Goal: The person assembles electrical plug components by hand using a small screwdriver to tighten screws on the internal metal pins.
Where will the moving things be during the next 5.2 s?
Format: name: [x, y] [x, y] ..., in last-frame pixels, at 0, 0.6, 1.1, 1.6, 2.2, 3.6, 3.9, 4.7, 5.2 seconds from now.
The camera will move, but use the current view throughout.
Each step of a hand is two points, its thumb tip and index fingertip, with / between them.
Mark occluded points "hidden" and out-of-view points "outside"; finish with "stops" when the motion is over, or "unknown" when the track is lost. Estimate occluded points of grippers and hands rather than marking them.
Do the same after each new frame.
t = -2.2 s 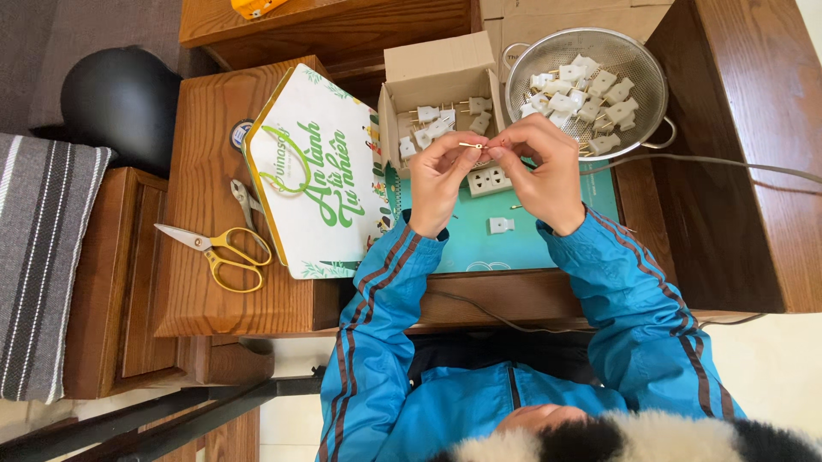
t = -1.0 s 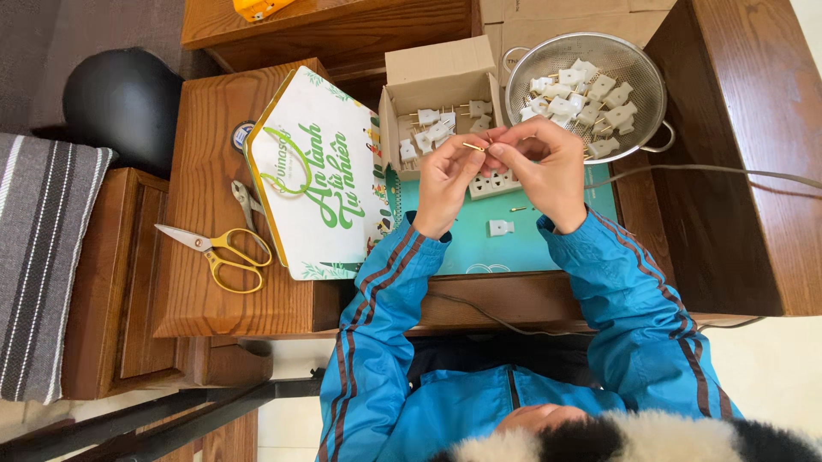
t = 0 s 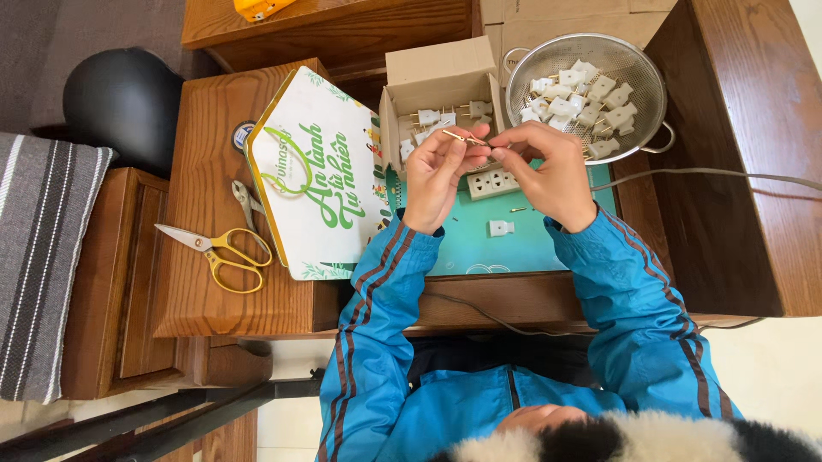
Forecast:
brass plug pin: [455, 136] [452, 134] [446, 133] [449, 131] [453, 134] [481, 148] stops
grey electrical cord: [700, 171] [696, 166] [691, 166] [696, 164] [697, 166] [725, 175] [723, 174] [704, 171] [703, 173]
small black screwdriver: hidden hidden [568, 213] [540, 207] [546, 210] hidden hidden hidden [507, 169]
left hand: [462, 142]/[471, 135] [459, 141]/[467, 131] [453, 139]/[461, 129] [456, 138]/[463, 128] [459, 140]/[468, 132] [489, 155]/[495, 149] stops
right hand: [497, 148]/[493, 144] [513, 140]/[505, 131] [570, 221]/[565, 214] [542, 209]/[541, 202] [532, 208]/[528, 205] [496, 150]/[494, 155] [499, 149]/[493, 155] [494, 151]/[494, 154] [499, 144]/[494, 158]

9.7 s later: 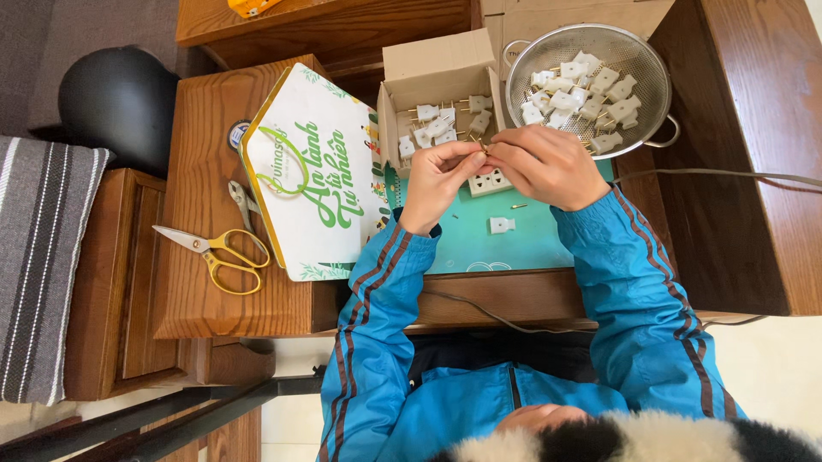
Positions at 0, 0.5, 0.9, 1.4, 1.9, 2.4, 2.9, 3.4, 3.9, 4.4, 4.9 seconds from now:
small black screwdriver: [501, 166] [507, 172] [505, 170] [502, 168] [503, 168] [508, 172] [500, 166] [522, 154] [524, 154] [503, 167] [504, 168]

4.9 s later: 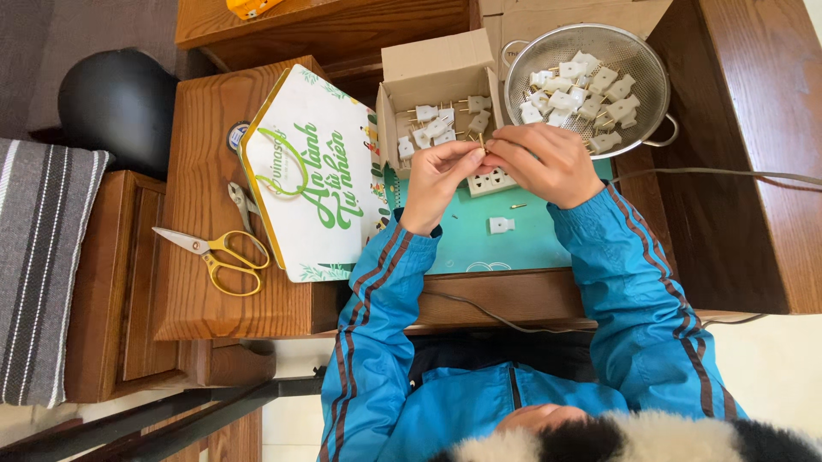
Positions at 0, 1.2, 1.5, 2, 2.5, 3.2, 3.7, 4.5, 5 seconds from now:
brass plug pin: [482, 141] [458, 130] [459, 129] [463, 130] [468, 130] stops
left hand: [483, 153]/[487, 146] [458, 140]/[469, 131] [457, 137]/[468, 127] [466, 139]/[474, 128] [473, 138]/[476, 129] [474, 139]/[479, 129] [470, 137]/[472, 126] [480, 146]/[483, 133] [474, 138]/[478, 128]
right hand: [489, 151]/[492, 148] [492, 150]/[488, 124] [481, 146]/[476, 125] [488, 140]/[486, 129] [484, 142]/[484, 144] [490, 136]/[491, 130] [482, 143]/[487, 134] [496, 132]/[491, 126] [485, 134]/[483, 130]

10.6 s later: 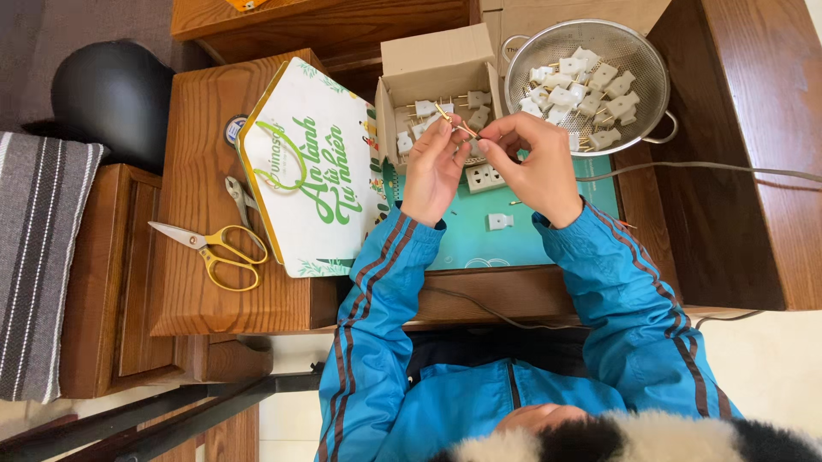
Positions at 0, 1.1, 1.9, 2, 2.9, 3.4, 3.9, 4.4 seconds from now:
brass plug pin: [444, 114] [467, 124] [474, 128] [475, 128] [478, 131] [477, 130] [457, 121] [452, 120]
left hand: [446, 127]/[455, 115] [470, 137]/[479, 123] [475, 137]/[481, 130] [476, 138]/[482, 130] [478, 138]/[481, 127] [475, 135]/[479, 127] [461, 129]/[467, 117] [456, 127]/[461, 115]

